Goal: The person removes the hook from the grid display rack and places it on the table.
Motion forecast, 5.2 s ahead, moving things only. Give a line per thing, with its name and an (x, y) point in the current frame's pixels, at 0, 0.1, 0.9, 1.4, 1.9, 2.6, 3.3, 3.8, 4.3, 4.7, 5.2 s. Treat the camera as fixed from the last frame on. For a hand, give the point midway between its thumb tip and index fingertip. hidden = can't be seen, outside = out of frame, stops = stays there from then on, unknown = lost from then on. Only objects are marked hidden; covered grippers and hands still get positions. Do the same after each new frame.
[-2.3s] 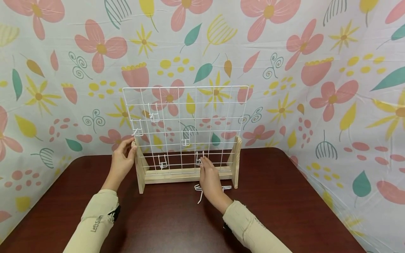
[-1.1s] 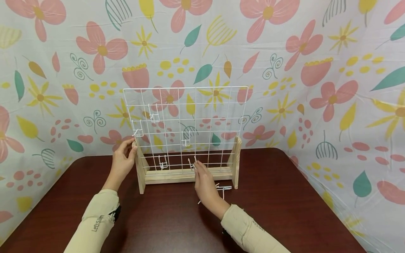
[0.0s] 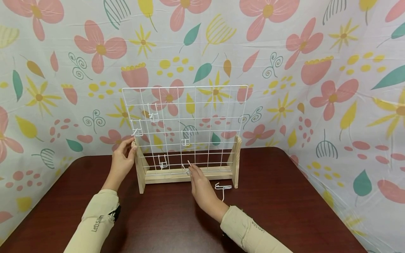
white wire hook: (188, 169) (187, 170) (183, 175) (179, 179) (179, 184) (178, 187) stops
right hand: (196, 171) (195, 171) (194, 180) (191, 184) (191, 187) (189, 190) (187, 190) (183, 194) (186, 197) stops

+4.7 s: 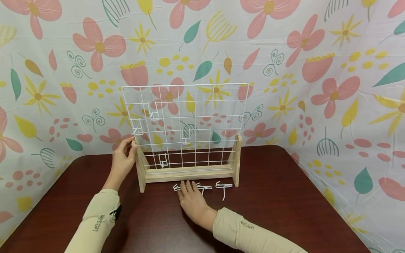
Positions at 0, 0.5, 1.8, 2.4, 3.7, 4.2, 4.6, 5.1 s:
right hand: (187, 198) (187, 198) (191, 164) (195, 150) (192, 139) stops

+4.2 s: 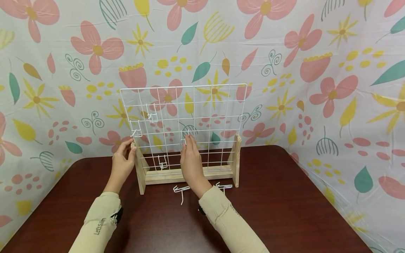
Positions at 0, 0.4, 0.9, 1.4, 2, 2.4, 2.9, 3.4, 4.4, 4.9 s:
white wire hook: (185, 138) (185, 137) (186, 134) (188, 133) (192, 133) (196, 135) (201, 139) (205, 143) (209, 157) (210, 168)
right hand: (191, 139) (191, 138) (192, 137) (194, 137) (199, 139) (203, 140) (207, 142) (212, 148) (220, 163) (219, 174)

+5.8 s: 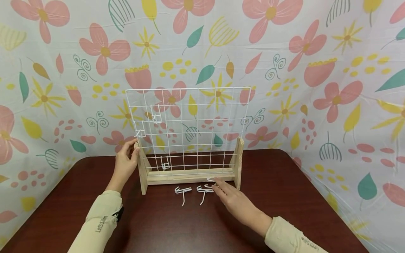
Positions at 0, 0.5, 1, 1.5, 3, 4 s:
white wire hook: (211, 184) (211, 189) (210, 195) (211, 197) (211, 201) (215, 200)
right hand: (224, 189) (224, 196) (225, 199) (224, 202) (220, 211) (213, 195)

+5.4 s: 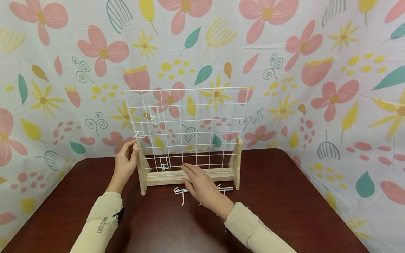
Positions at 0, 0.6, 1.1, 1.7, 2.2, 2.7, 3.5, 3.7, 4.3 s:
right hand: (187, 173) (176, 171) (172, 169) (170, 168) (168, 167) stops

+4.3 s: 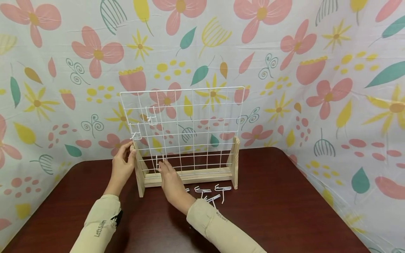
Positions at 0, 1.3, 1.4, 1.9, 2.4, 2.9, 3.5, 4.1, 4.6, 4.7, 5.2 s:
white wire hook: (159, 164) (174, 163) (175, 164) (180, 167) (185, 173) (187, 177) (187, 182) (187, 186) (187, 190) (186, 190) (187, 195)
right hand: (166, 166) (182, 167) (184, 167) (190, 172) (195, 177) (199, 183) (199, 187) (196, 190) (196, 194) (196, 194) (198, 199)

